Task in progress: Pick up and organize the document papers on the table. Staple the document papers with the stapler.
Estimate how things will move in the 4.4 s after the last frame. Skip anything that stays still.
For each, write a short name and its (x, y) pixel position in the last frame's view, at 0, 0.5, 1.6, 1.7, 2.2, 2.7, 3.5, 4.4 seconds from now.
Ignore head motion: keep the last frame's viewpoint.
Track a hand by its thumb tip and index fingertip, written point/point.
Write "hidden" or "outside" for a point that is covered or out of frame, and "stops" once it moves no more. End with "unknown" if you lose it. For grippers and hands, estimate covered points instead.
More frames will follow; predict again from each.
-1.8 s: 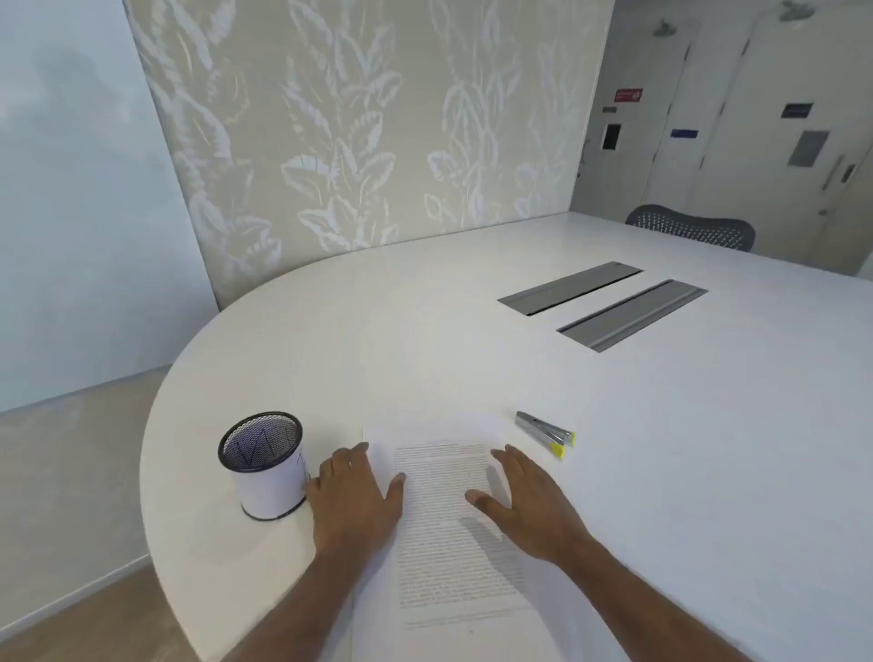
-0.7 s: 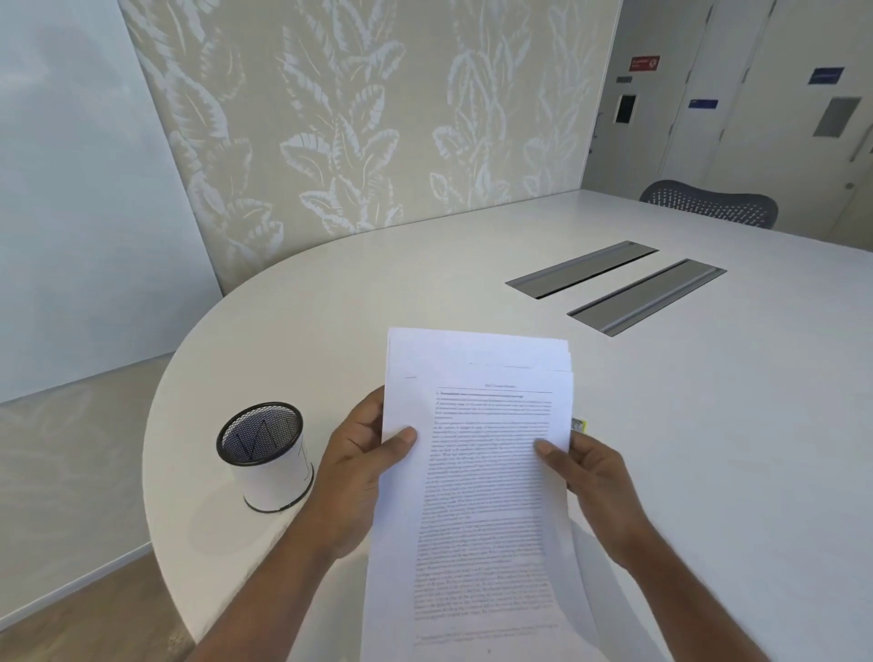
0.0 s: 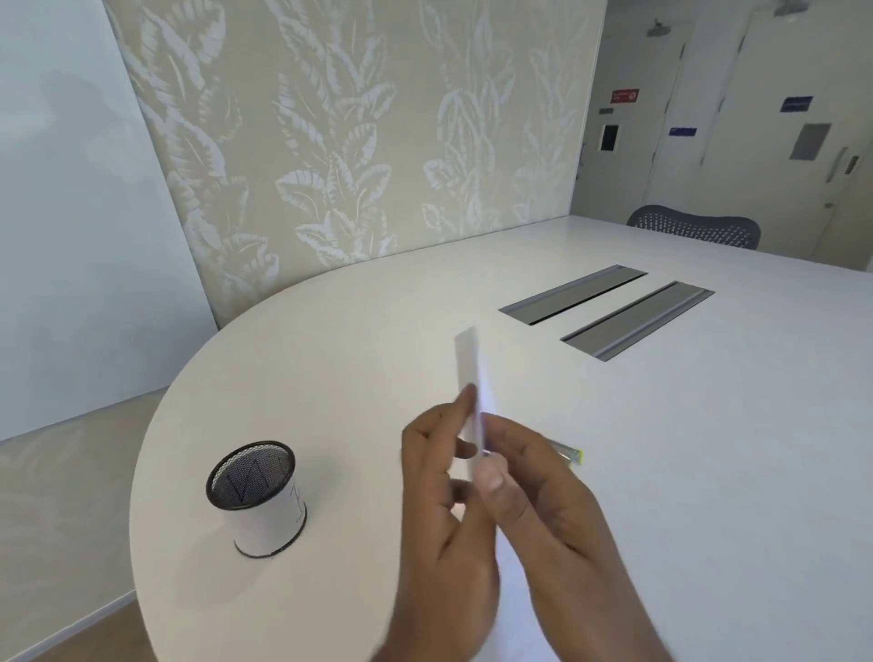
stack of printed white papers: (480, 437) (494, 485) (458, 599) (455, 601) (462, 606) (463, 555) (464, 552) (467, 570)
silver and yellow stapler: (566, 452) (566, 452) (566, 452) (566, 452) (545, 442) (545, 419) (530, 457) (519, 462)
left hand: (492, 461)/(491, 391) (428, 417)/(369, 352) (420, 474)/(393, 420) (453, 480)/(446, 446) (453, 487)/(425, 491) (455, 441)/(435, 453) (464, 422)/(471, 437) (497, 428)/(464, 445)
right hand: (477, 484)/(460, 430) (545, 454)/(518, 437) (517, 511)/(502, 508) (511, 514)/(500, 516) (538, 454)/(547, 432) (542, 418)/(529, 417) (510, 458)/(510, 447) (503, 458)/(506, 451)

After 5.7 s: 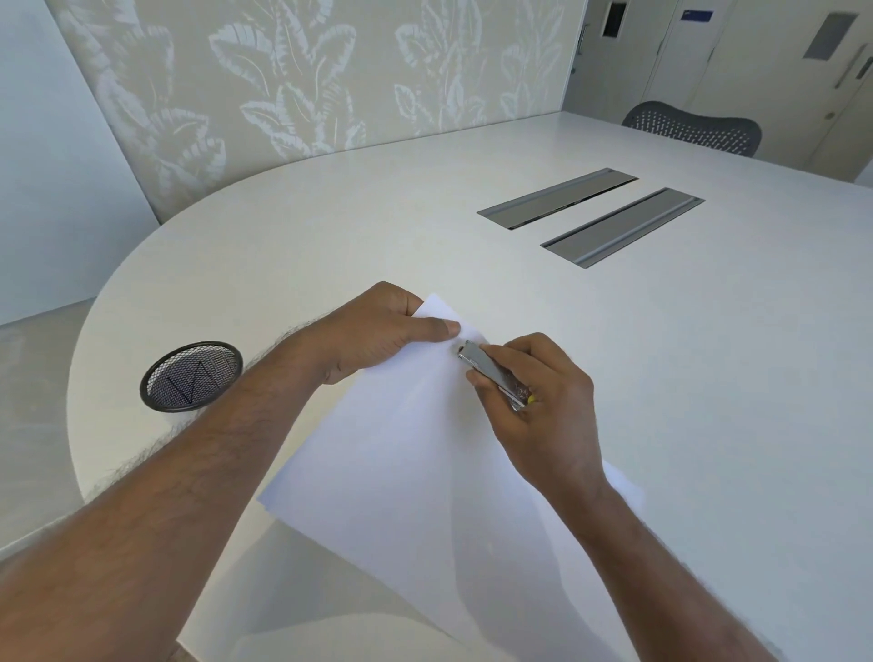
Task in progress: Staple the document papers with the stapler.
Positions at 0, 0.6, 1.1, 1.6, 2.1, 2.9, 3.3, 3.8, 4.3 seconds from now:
stack of printed white papers: (443, 485) (455, 496) (456, 502) (441, 530) (461, 554) stops
silver and yellow stapler: (495, 375) (495, 369) (509, 381) (480, 424) (468, 446) (440, 433) (435, 434) (454, 432) (445, 430)
left hand: (451, 328)/(441, 349) (447, 350)/(452, 357) (443, 360)/(427, 376) (427, 406)/(411, 415) (433, 460)/(417, 404) stops
right hand: (481, 372)/(480, 349) (475, 366)/(473, 359) (496, 350)/(482, 370) (465, 426)/(470, 430) (468, 444)/(476, 454) (445, 431)/(433, 425) (449, 436)/(431, 427) (449, 427)/(445, 427) (446, 424)/(447, 428)

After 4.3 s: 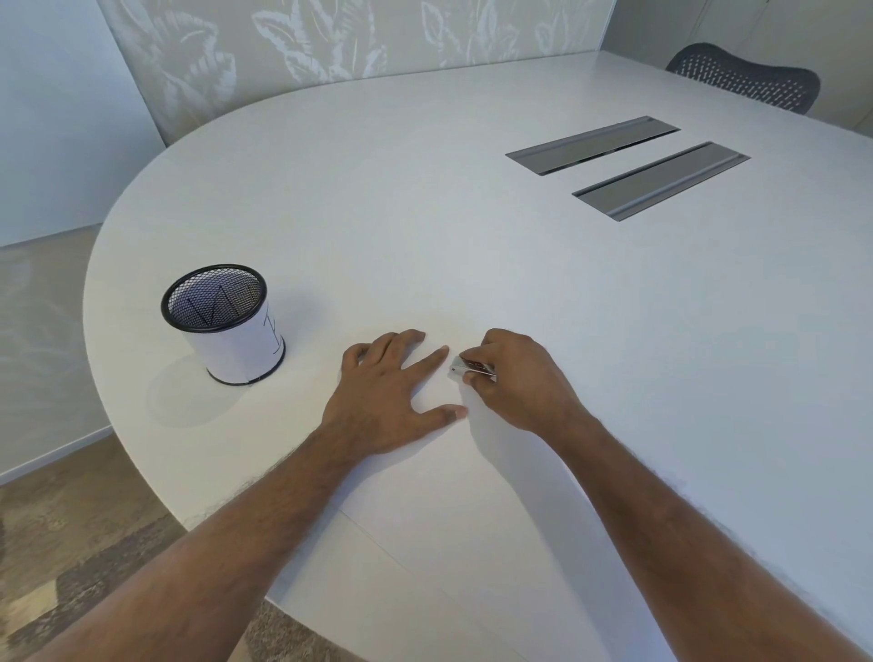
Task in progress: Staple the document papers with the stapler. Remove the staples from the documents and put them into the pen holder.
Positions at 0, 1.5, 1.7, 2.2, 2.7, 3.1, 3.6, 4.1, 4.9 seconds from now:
stack of printed white papers: (477, 489) (477, 489) (477, 489) (487, 473) (530, 352) (560, 278) (541, 388) (525, 389) (527, 406)
silver and yellow stapler: (475, 370) (522, 362) (522, 362) (548, 357) (632, 260) (622, 279) (551, 426) (541, 420) (457, 398)
left hand: (460, 403)/(444, 345) (464, 400)/(418, 327) (454, 384)/(399, 338) (443, 365)/(430, 353) (457, 250)/(448, 251) (430, 241)/(433, 229) (382, 381)/(413, 374) (379, 372)/(408, 352) (385, 393)/(371, 355)
right hand: (471, 367)/(471, 371) (491, 381)/(511, 372) (491, 384)/(512, 374) (505, 378)/(529, 367) (590, 301)/(616, 259) (613, 285)/(603, 267) (512, 439)/(565, 452) (508, 392)/(507, 412) (444, 401)/(445, 395)

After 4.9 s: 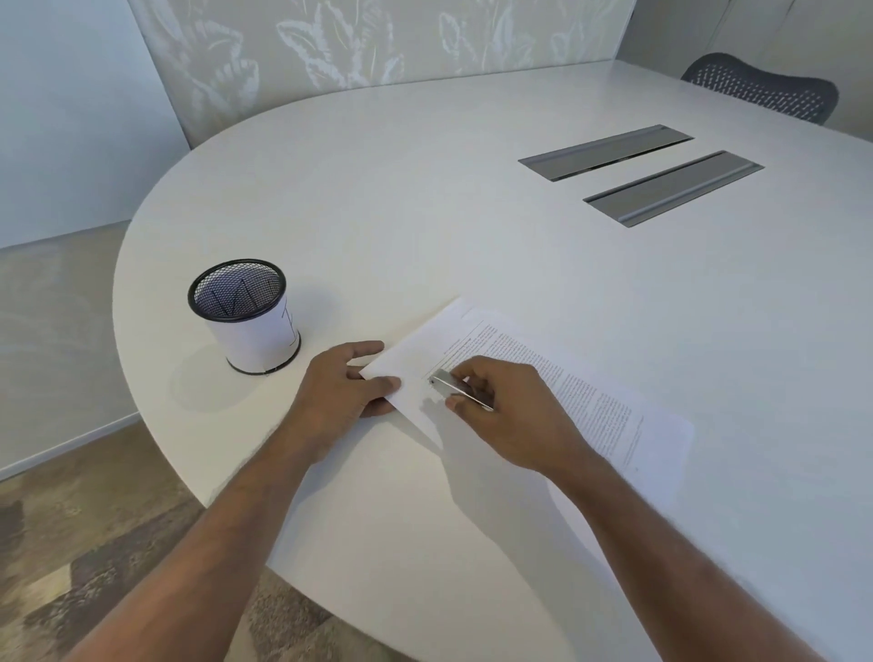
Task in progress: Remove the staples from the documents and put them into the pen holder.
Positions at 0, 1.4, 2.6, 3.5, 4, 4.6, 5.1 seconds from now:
stack of printed white papers: (532, 403) (537, 405) (540, 441) (542, 423) stops
silver and yellow stapler: (464, 390) (416, 388) (445, 382) (507, 379) stops
left hand: (395, 387)/(382, 350) (390, 390)/(384, 355) (401, 390)/(398, 368) (372, 349)/(380, 344) stops
right hand: (452, 395)/(452, 389) (409, 389)/(409, 373) (447, 372)/(434, 370) (438, 368)/(435, 367) (421, 378)/(417, 383) (436, 367)/(428, 374) (420, 405)/(421, 383)

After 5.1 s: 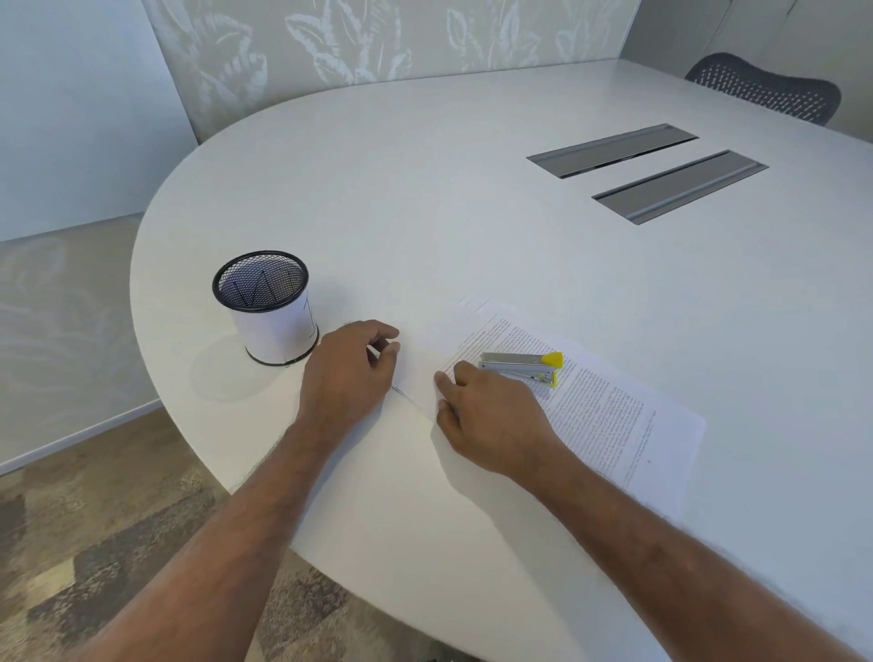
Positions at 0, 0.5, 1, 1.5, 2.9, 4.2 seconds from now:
left hand: (391, 344)/(397, 335) (385, 345)/(390, 334) (406, 362)/(409, 352) (404, 364)/(412, 362) (399, 359)/(401, 356) (396, 341)/(399, 335)
right hand: (441, 395)/(439, 375) (445, 372)/(451, 376) (439, 387)/(449, 371) (444, 384)/(440, 385) (431, 380)/(429, 377) (306, 227)/(304, 228)

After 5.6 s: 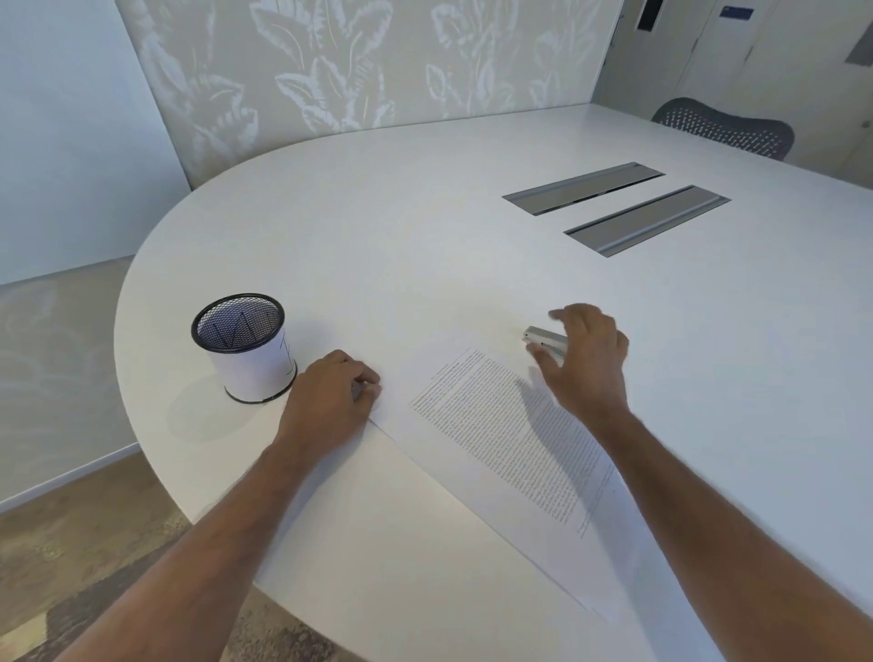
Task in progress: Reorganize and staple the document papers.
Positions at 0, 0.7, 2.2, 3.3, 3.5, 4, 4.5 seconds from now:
stack of printed white papers: (511, 444) (514, 439) (512, 337) (526, 295) (528, 281) (523, 280) (481, 385)
silver and yellow stapler: (548, 341) (571, 345) stops
left hand: (374, 385)/(379, 384) (416, 389)/(383, 366) (385, 344)/(389, 305) (400, 200)/(387, 151) (426, 238)/(439, 220) (425, 252)/(429, 269) (409, 320)/(414, 332)
right hand: (532, 351)/(549, 322) (488, 428)/(508, 395) (599, 341)/(614, 319) (588, 296)/(582, 289) (586, 299)/(584, 289) (577, 313)/(576, 302) (535, 379)/(531, 366)

